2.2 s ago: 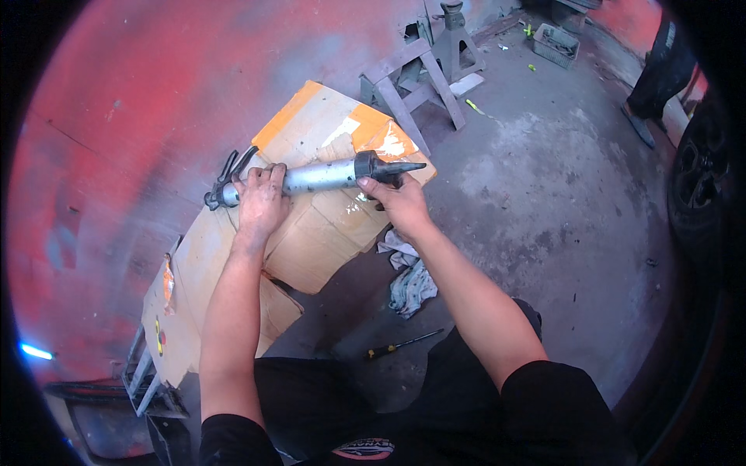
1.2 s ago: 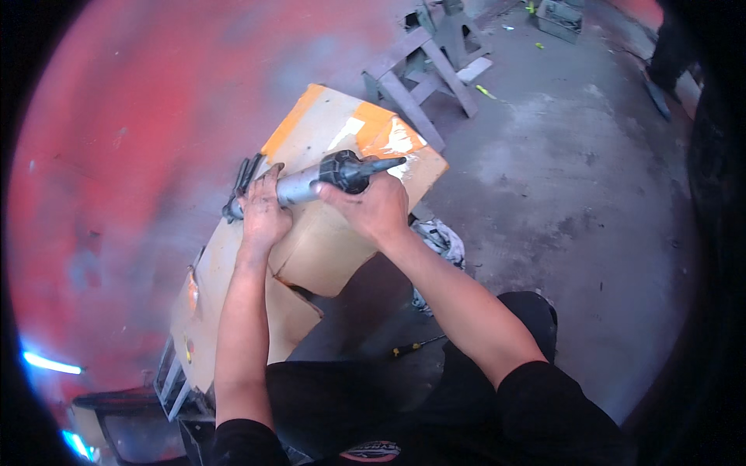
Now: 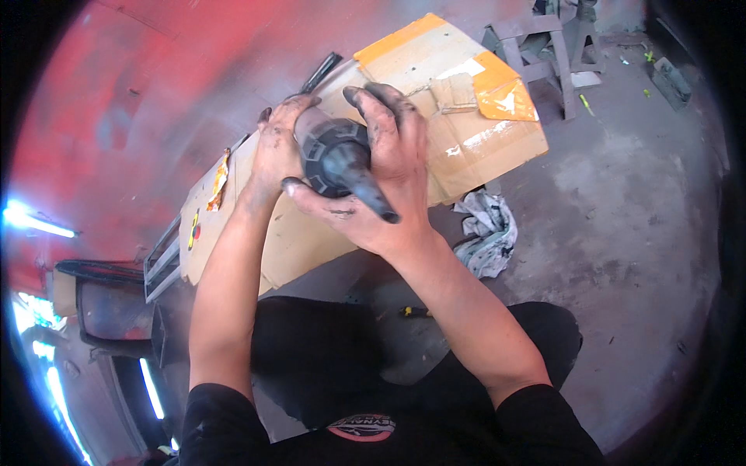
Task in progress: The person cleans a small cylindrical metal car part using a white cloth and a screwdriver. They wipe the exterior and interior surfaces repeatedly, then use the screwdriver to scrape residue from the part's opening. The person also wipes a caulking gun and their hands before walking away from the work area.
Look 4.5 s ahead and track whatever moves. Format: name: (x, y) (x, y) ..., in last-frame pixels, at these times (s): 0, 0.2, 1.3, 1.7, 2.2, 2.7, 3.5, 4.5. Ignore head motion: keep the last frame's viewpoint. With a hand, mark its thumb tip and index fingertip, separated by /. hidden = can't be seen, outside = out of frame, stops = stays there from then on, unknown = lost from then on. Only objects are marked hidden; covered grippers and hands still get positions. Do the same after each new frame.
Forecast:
silver caulking gun with black nozzle: (319, 136) (359, 128) (402, 79) (427, 67) stops
stained white cloth: (487, 233) (487, 233) (487, 233) (487, 233) (487, 233) (487, 233) (509, 249) (548, 243)
left hand: (323, 143)/(314, 99) (350, 136)/(348, 95) (396, 23)/(387, 24) (265, 46)/(323, 45) (436, 180)/(422, 147) (435, 260)/(441, 227) (417, 304)/(434, 284) (415, 289)/(427, 279)
right hand: (305, 180)/(363, 104) (361, 158)/(414, 96) (586, 109)/(516, 64) (538, 98)/(460, 64) (538, 108)/(460, 88) (578, 167)/(572, 169) (528, 262)/(538, 238) (589, 235)/(598, 176)

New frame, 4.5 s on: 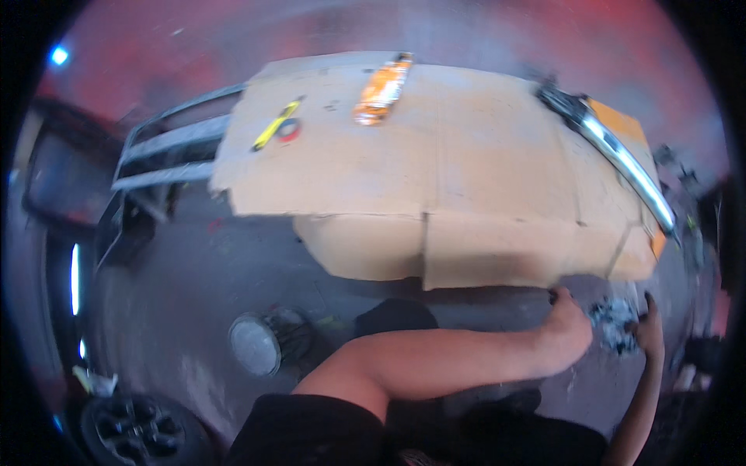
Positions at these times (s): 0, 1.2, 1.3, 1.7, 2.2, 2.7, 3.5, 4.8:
stained white cloth: (615, 324) (619, 284) (621, 287) (599, 325) (578, 321) (600, 302) (619, 318) (625, 300)
screwdriver with black and yellow handle: (486, 343) (486, 343) (486, 343) (486, 343) (486, 343) (486, 343) (472, 340) (427, 107)
left hand: (561, 339)/(560, 330) (602, 298)/(612, 271) (603, 299)/(615, 272) (584, 303)/(583, 294) (583, 306)/(589, 267) (583, 277)/(579, 223) (441, 352)/(457, 347) (378, 116)/(382, 91)

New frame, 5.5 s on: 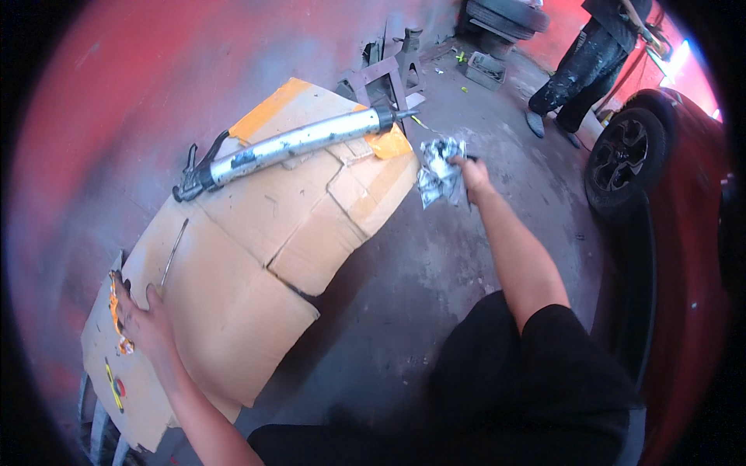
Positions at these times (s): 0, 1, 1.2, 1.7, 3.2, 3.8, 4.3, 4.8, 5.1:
stained white cloth: (441, 170) (512, 227) (443, 150) hidden (363, 115) stops
left hand: (146, 290)/(116, 279) (314, 422)/(271, 403) (363, 428)/(331, 423) (407, 375)/(378, 390) (339, 32)/(332, 64) (282, 78)/(280, 107) (358, 36)/(356, 70) (403, 32)/(394, 45) outside
right hand: (448, 163)/(452, 164) (515, 238)/(523, 236) (446, 163)/(459, 163) (381, 132)/(380, 133) (620, 110)/(617, 116) (657, 164)/(649, 196) (613, 101)/(613, 122) (577, 68)/(577, 83) (582, 71)/(581, 89)

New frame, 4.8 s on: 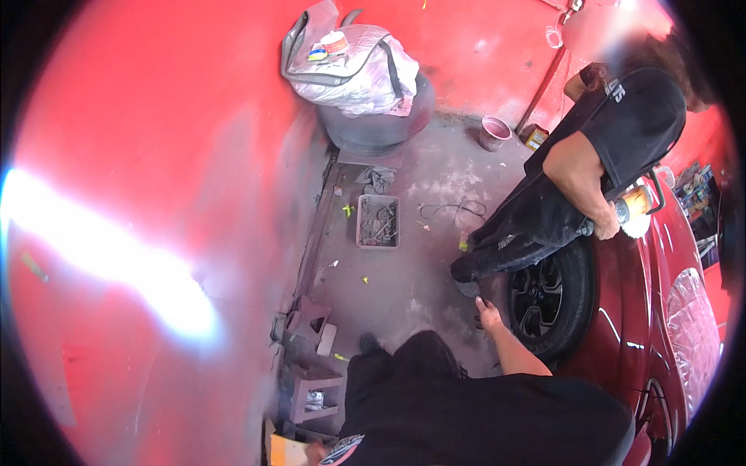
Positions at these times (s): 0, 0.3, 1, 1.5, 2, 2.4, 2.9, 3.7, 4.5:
left hand: (315, 427)/(315, 429) (247, 326)/(245, 325) (280, 285)/(281, 288) (286, 237)/(286, 241) (369, 143)/(366, 146) (440, 83)/(438, 85) (502, 68)/(501, 68) (554, 111)/(552, 113) (603, 141)/(600, 140)
right hand: (479, 300)/(483, 300) (488, 294)/(488, 302) (490, 141)/(471, 145) (515, 102)/(488, 94) (520, 100)/(503, 106) (545, 119)/(538, 124) (559, 132)/(559, 134) (617, 141)/(616, 143) (668, 186)/(667, 188)

